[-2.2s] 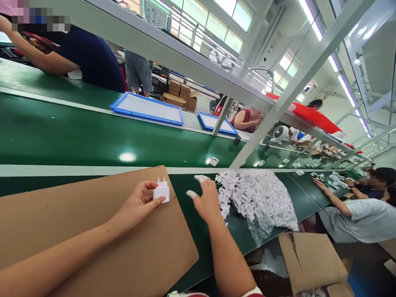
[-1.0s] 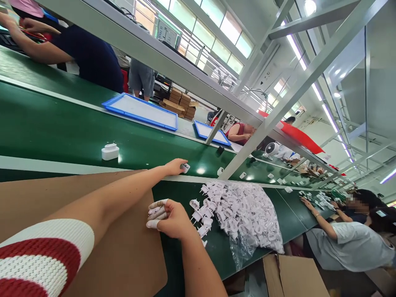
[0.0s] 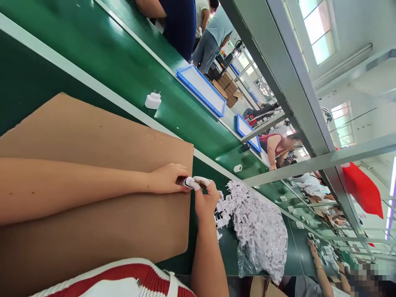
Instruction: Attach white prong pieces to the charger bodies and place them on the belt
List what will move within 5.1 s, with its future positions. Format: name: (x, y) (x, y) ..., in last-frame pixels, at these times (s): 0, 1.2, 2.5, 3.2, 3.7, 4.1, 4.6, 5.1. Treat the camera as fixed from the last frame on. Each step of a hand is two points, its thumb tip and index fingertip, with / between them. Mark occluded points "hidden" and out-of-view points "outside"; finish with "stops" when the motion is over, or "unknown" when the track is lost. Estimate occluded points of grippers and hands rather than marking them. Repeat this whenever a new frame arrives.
white charger body: (186, 182) (180, 186) (258, 207) (221, 137) (207, 127) stops
white charger body: (238, 168) (238, 168) (238, 168) (238, 168) (215, 174) (186, 180) (190, 183) (192, 185)
white prong piece: (192, 183) (184, 191) (266, 203) (220, 132) (207, 121) stops
white prong piece: hidden hidden hidden (258, 210) (279, 222) (264, 212) (213, 186) (203, 184)
left hand: (190, 190)/(184, 186) (189, 191)/(185, 186) (199, 185)/(197, 170) (190, 129)/(188, 126) unknown
right hand: (194, 181)/(193, 180) (197, 183)/(193, 183) (199, 187)/(207, 173) (214, 188)/(218, 184) (214, 186)/(219, 176) (206, 190)/(208, 183) (203, 189)/(198, 181) (205, 190)/(199, 184)

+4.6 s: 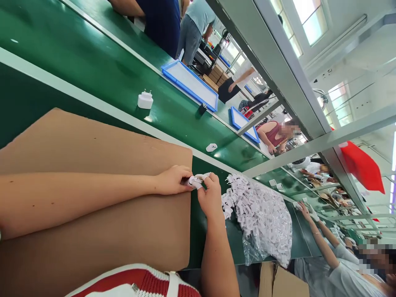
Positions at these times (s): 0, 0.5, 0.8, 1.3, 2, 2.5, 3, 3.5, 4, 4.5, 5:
white charger body: (189, 181) (185, 181) (181, 179) (182, 185) (131, 129) (66, 57) stops
white charger body: (212, 148) (212, 148) (212, 148) (212, 148) (212, 148) (190, 146) (190, 182) (189, 183) (184, 182) (187, 184) (189, 136)
white prong piece: (195, 181) (184, 179) (180, 176) (190, 185) (170, 134) (158, 102) stops
white prong piece: hidden hidden hidden hidden (236, 194) (251, 194) (217, 185) (191, 179) (169, 181) (193, 189) (195, 135)
left hand: (194, 188)/(189, 187) (194, 188)/(188, 187) (193, 188)/(190, 187) (194, 188)/(196, 182) unknown
right hand: (201, 185)/(195, 178) (203, 186)/(196, 181) (202, 188)/(195, 184) (198, 184)/(195, 183) (226, 188)/(223, 181) (220, 179)/(218, 172) (205, 178)/(205, 175) (198, 185)/(204, 180) (196, 183)/(192, 182) (195, 185)/(193, 181) (224, 189)/(226, 181)

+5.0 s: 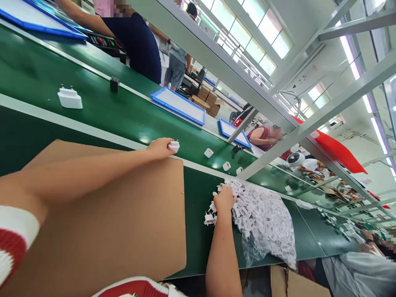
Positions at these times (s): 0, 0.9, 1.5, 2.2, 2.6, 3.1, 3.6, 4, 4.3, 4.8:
white charger body: (173, 147) (105, 124) (105, 124) (105, 124) (105, 124) (105, 124) (105, 124) (105, 124) (105, 124) hidden
white charger body: (209, 153) (193, 171) (179, 187) (174, 190) (174, 190) (176, 189) (179, 190) (183, 174) (200, 177) (210, 182)
white prong piece: (176, 144) (105, 119) (105, 119) (105, 119) (105, 119) (105, 119) (105, 119) (105, 119) (105, 119) hidden
white prong piece: hidden (205, 182) (195, 185) (182, 189) (183, 189) (184, 189) (185, 189) (187, 171) (200, 171) (211, 175)
right hand: (217, 194)/(218, 187) (205, 183)/(207, 178) (194, 184)/(196, 182) (189, 193)/(181, 188) (191, 194)/(184, 194) (190, 195)/(185, 194) (189, 196)/(184, 194) (197, 186)/(198, 177) (202, 187)/(208, 172) (199, 188)/(209, 175)

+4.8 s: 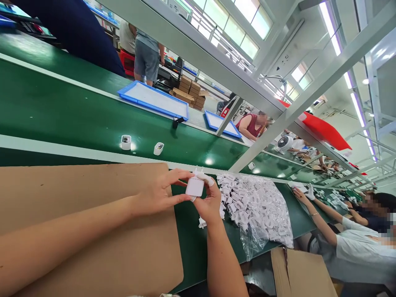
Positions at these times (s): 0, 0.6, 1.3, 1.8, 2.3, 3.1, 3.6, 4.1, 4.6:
white charger body: (195, 186) (195, 190) (187, 186) (175, 194) (182, 188) (150, 192) (152, 198) (160, 164) (142, 142)
white charger body: (126, 142) (126, 142) (126, 142) (82, 125) (137, 179) hidden hidden (146, 191) (146, 191)
white charger body: (158, 148) (158, 148) (158, 148) (158, 148) (151, 177) (154, 195) (156, 203) stops
white prong piece: (198, 177) (198, 180) (191, 177) (178, 184) (187, 178) (156, 187) (162, 196) (172, 164) (144, 138)
left hand: (191, 194)/(195, 174) (187, 198)/(198, 180) (170, 151)/(163, 140) (101, 126)/(102, 140) (156, 180)/(153, 173) (175, 197)/(179, 193) (167, 207)/(169, 207) (167, 168)/(165, 162) (146, 146)/(144, 140)
right hand: (185, 194)/(196, 177) (190, 198)/(198, 179) (186, 192)/(190, 174) (179, 200)/(175, 180) (178, 195)/(183, 176) (183, 198)/(195, 181) (179, 201)/(179, 196) (189, 189)/(193, 177) (213, 196)/(208, 189)

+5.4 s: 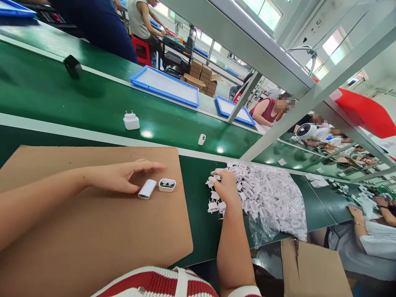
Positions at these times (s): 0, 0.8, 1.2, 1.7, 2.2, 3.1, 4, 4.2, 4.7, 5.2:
white charger body: (147, 189) (143, 191) (149, 173) (147, 175) (138, 176) (138, 179) (137, 124) stops
white charger body: (202, 139) (202, 139) (202, 139) (202, 139) (202, 139) (202, 139) (107, 113) (101, 103) (159, 202) (162, 188)
white prong piece: (213, 180) (196, 178) (173, 207) (169, 190) (151, 173) (155, 173) (136, 118) stops
white prong piece: hidden hidden hidden hidden hidden hidden (200, 168) (199, 169) (185, 176) (171, 185)
left hand: (147, 187)/(164, 170) (134, 195)/(154, 193) (152, 178)/(155, 175) (152, 179)/(156, 173) (151, 180)/(151, 179) (150, 180)/(152, 178) (121, 118)/(106, 114) (116, 111)/(108, 113) (153, 209)/(159, 205) (154, 194)/(159, 190)
right hand: (214, 181)/(210, 177) (198, 179)/(197, 166) (179, 207)/(173, 200) (170, 188)/(172, 182) (156, 174)/(153, 169) (161, 175)/(158, 164) (202, 169)/(203, 159) (201, 167)/(201, 162) (183, 175)/(186, 169) (168, 183)/(170, 177)

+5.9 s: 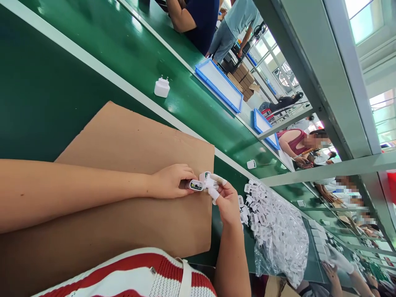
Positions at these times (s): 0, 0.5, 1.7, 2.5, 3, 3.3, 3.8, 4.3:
white charger body: (196, 186) (191, 185) (201, 127) hidden hidden (168, 92) stops
white charger body: (251, 164) (251, 164) (251, 164) (250, 160) (249, 157) (240, 178) (198, 191) (193, 192)
white prong piece: (209, 184) (197, 186) (205, 126) hidden hidden (178, 91) stops
white prong piece: hidden hidden hidden (227, 180) (229, 183) (239, 185) (221, 193) (205, 192)
left hand: (193, 190)/(197, 187) (195, 194)/(194, 191) (206, 134)/(200, 127) unknown
right hand: (209, 187)/(210, 178) (204, 192)/(197, 186) (240, 194)/(244, 187) (221, 186)/(227, 177) (222, 189)/(229, 181) (241, 185)/(235, 177) (220, 189)/(221, 181) (205, 197)/(208, 190)

